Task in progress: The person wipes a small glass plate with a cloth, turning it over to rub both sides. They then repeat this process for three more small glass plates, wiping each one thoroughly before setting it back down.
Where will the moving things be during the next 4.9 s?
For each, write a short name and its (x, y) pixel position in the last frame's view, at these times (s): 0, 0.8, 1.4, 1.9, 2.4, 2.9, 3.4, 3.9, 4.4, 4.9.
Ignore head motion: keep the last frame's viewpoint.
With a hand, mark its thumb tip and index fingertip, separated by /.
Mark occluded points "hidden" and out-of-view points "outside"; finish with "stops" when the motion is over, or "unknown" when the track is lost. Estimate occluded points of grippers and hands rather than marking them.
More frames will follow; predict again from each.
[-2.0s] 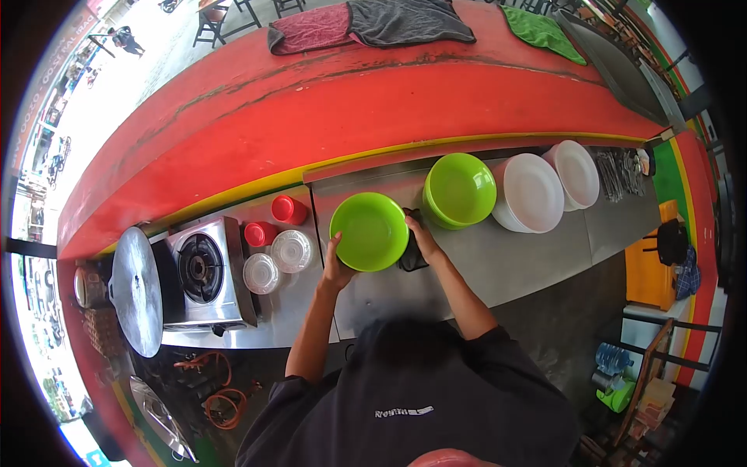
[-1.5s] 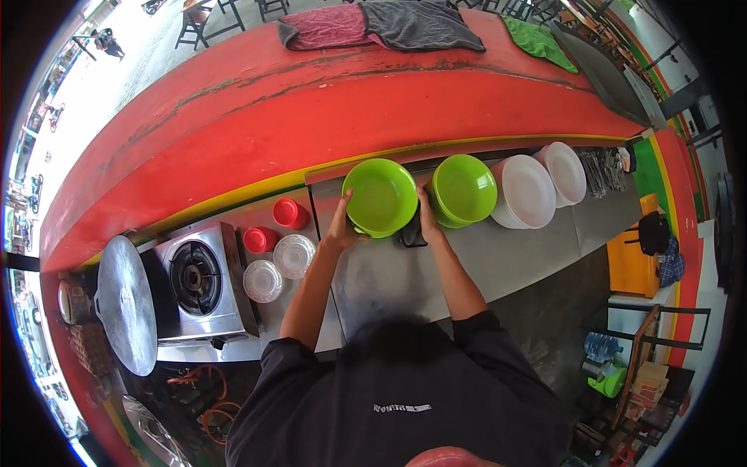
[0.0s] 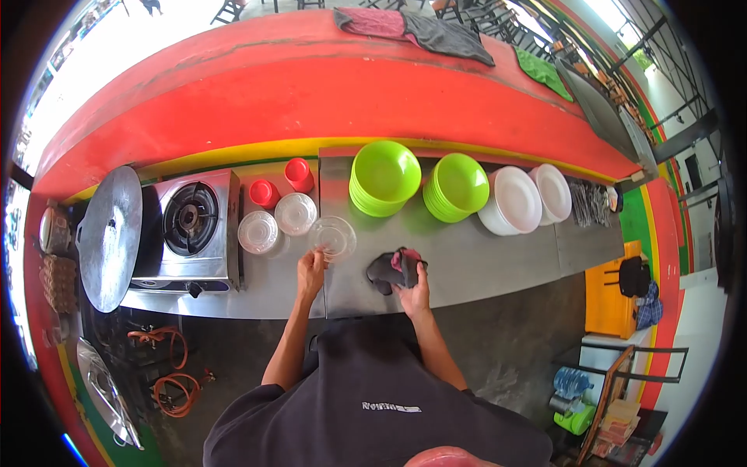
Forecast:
dark gray and pink cloth: (394, 269) (376, 332) (359, 399) (379, 407) (345, 388) (350, 385) (372, 405) (364, 398) (317, 360) (326, 340)
small clear glass plate: (333, 238) (371, 324) (364, 384) (365, 402) (331, 375) (336, 380) (354, 393) (374, 387) (316, 330) (307, 313)
left hand: (317, 246)/(329, 250) (351, 312)/(383, 304) (348, 385)/(375, 367) (367, 405)/(393, 388) (330, 377)/(357, 360) (337, 381)/(365, 367) (354, 392)/(383, 383) (360, 381)/(391, 381) (302, 309)/(333, 311) (294, 275)/(289, 303)
right hand: (421, 262)/(407, 254) (369, 344)/(380, 326) (359, 410)/(364, 402) (374, 417)/(385, 412) (342, 399)/(350, 391) (344, 398)/(356, 390) (367, 413)/(379, 405) (351, 408)/(369, 397) (303, 374)/(318, 357) (320, 328)/(328, 321)

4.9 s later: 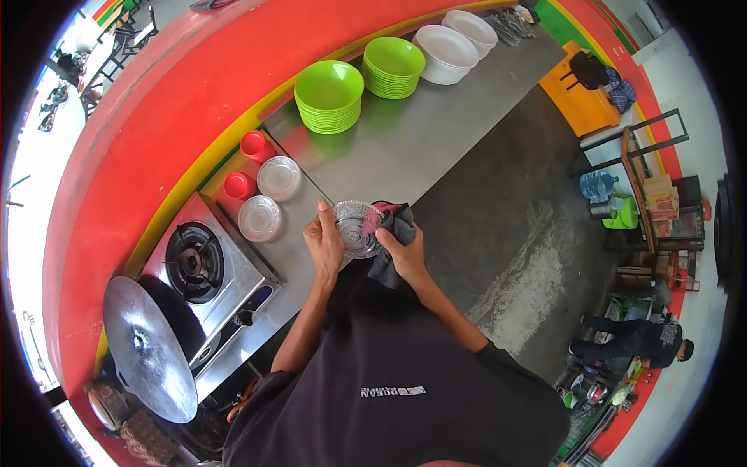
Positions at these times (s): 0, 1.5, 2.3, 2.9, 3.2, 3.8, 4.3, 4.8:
dark gray and pink cloth: (391, 236) (365, 208) (368, 216) (381, 222) (362, 218) (364, 215) (359, 218) (361, 221)
small clear glass plate: (356, 229) (346, 229) (346, 232) (354, 224) (339, 238) (339, 233) (335, 242) (340, 244)
left hand: (320, 201)/(334, 233) (338, 190)/(330, 215) (344, 193)/(338, 220) (330, 196)/(338, 228) (340, 196)/(328, 228) (339, 189)/(333, 222) (344, 200)/(334, 230) (346, 205)/(347, 230)
right hand: (378, 228)/(380, 219) (354, 187)/(355, 206) (365, 208)/(359, 211) (373, 196)/(369, 210) (355, 203)/(351, 214) (359, 199)/(355, 209) (351, 207)/(348, 214) (355, 210)/(352, 218)

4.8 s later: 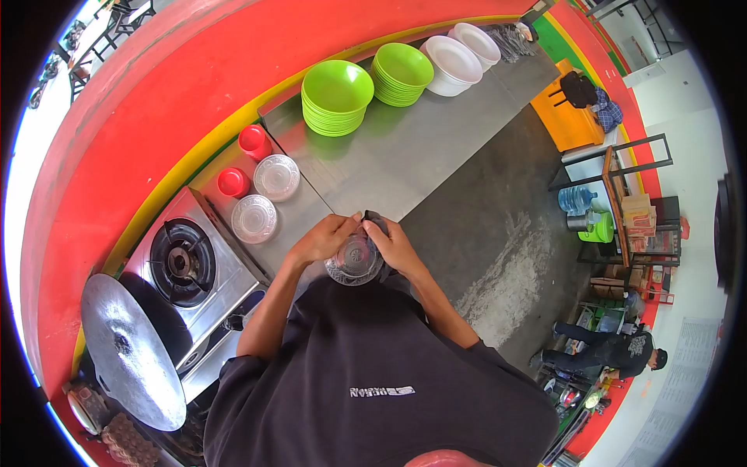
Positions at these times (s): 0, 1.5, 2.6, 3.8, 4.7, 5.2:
dark gray and pink cloth: (372, 231) (387, 225) (367, 230) (368, 216) (368, 225) (368, 229)
small clear glass plate: (353, 255) (361, 246) (360, 204) (361, 185) stops
left hand: (361, 215)/(358, 240) (353, 215)/(365, 233) (316, 225)/(316, 222) (284, 187)/(303, 191) (286, 188)/(300, 190) (292, 187)/(303, 183)
right hand: (367, 220)/(362, 227) (387, 214)/(379, 225) (367, 205)/(374, 205) (383, 194)/(374, 194) (380, 207)/(375, 205) (380, 208)/(374, 206)

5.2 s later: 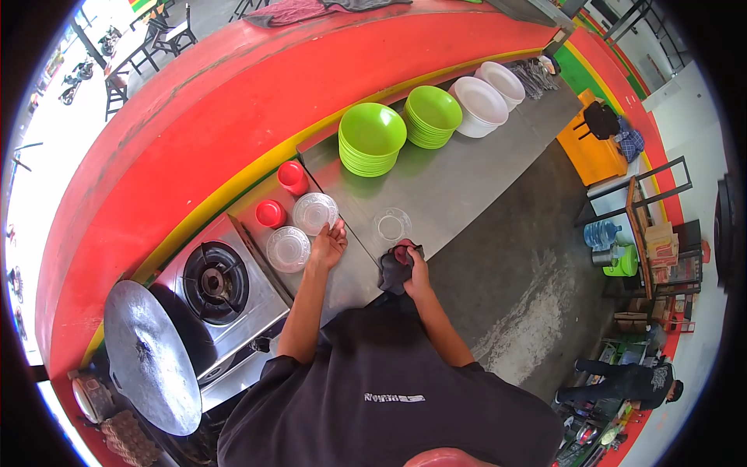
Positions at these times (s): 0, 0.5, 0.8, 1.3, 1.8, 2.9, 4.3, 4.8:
dark gray and pink cloth: (397, 266) (396, 268) (393, 265) (341, 236) (341, 235) (391, 267) (376, 237) (372, 281)
small clear glass plate: (315, 214) (315, 214) (315, 214) (314, 210) (316, 210) (374, 247) (369, 263) (376, 251)
left hand: (327, 223)/(338, 220) (323, 219)/(329, 211) (321, 211)/(316, 210) (307, 211)/(291, 201) (302, 203)/(297, 201) (328, 262)/(319, 247) (353, 245)/(389, 234) (351, 244)/(383, 226)
right hand: (409, 248)/(404, 245) (410, 250)/(404, 247) (401, 248)/(397, 246) (334, 220)/(332, 222) (334, 218)/(333, 219) (389, 251)/(388, 248) (372, 267)/(374, 243) (367, 291)/(368, 271)

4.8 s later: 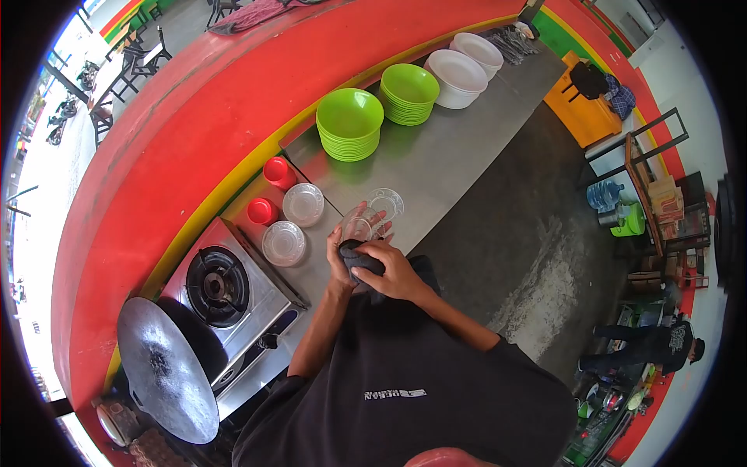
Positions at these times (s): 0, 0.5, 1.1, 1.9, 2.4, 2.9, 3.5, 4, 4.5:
dark gray and pink cloth: (361, 260) (372, 229) (373, 243) (362, 246) (369, 246) (368, 235) (372, 255) (399, 236) (409, 218)
small clear glass plate: (363, 230) (356, 240) (362, 240) (370, 228) (358, 233) (357, 232) (355, 230) (363, 228) (348, 236)
left hand: (334, 225)/(367, 204) (338, 228)/(363, 205) (348, 222)/(378, 209) (349, 218)/(384, 210) (341, 218)/(363, 202) (348, 219)/(372, 206) (331, 213)/(350, 195) (338, 217)/(347, 211) (326, 222)/(333, 225)
right hand: (357, 271)/(356, 251) (371, 245)/(375, 227) (363, 235)/(369, 219) (357, 238)/(362, 235) (363, 247)/(368, 238) (368, 217)/(373, 213) (361, 266)/(364, 242) (387, 235)/(392, 227) (416, 218)/(417, 205)

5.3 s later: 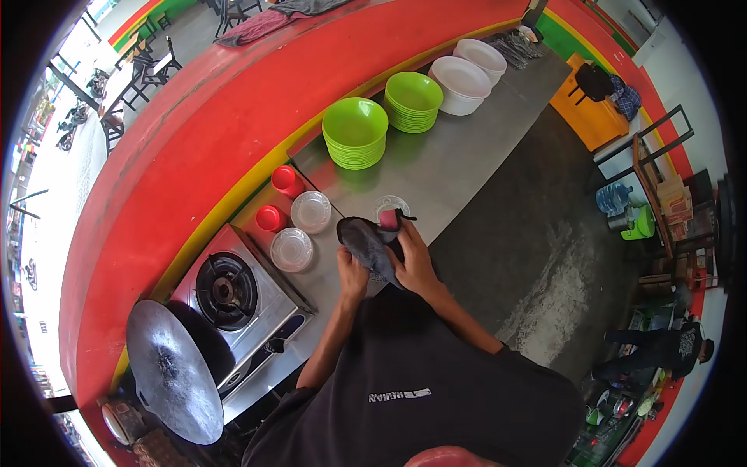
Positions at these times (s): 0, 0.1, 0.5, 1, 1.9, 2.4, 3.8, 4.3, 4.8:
dark gray and pink cloth: (372, 242) (374, 240) (390, 231) (393, 227) (410, 222) (405, 223) (397, 195) (410, 220) (421, 221)
small clear glass plate: (371, 264) (375, 267) (385, 262) (383, 258) (399, 255) (392, 244) hidden (409, 240) (402, 235)
left hand: (365, 240)/(370, 235) (365, 237)/(372, 234) (383, 228)/(381, 241) (386, 222)/(375, 248) (390, 227)/(388, 249) (380, 223)/(386, 243) (387, 216)/(397, 217) (392, 218)/(406, 231) (378, 229)/(397, 234)
right hand: (384, 246)/(390, 223) (388, 237)/(396, 227) (400, 222)/(394, 234) (399, 220)/(392, 230) (413, 221)/(404, 236) (409, 218)/(401, 230) (400, 210)/(409, 202) (414, 199)/(411, 211) (429, 228)/(420, 230)

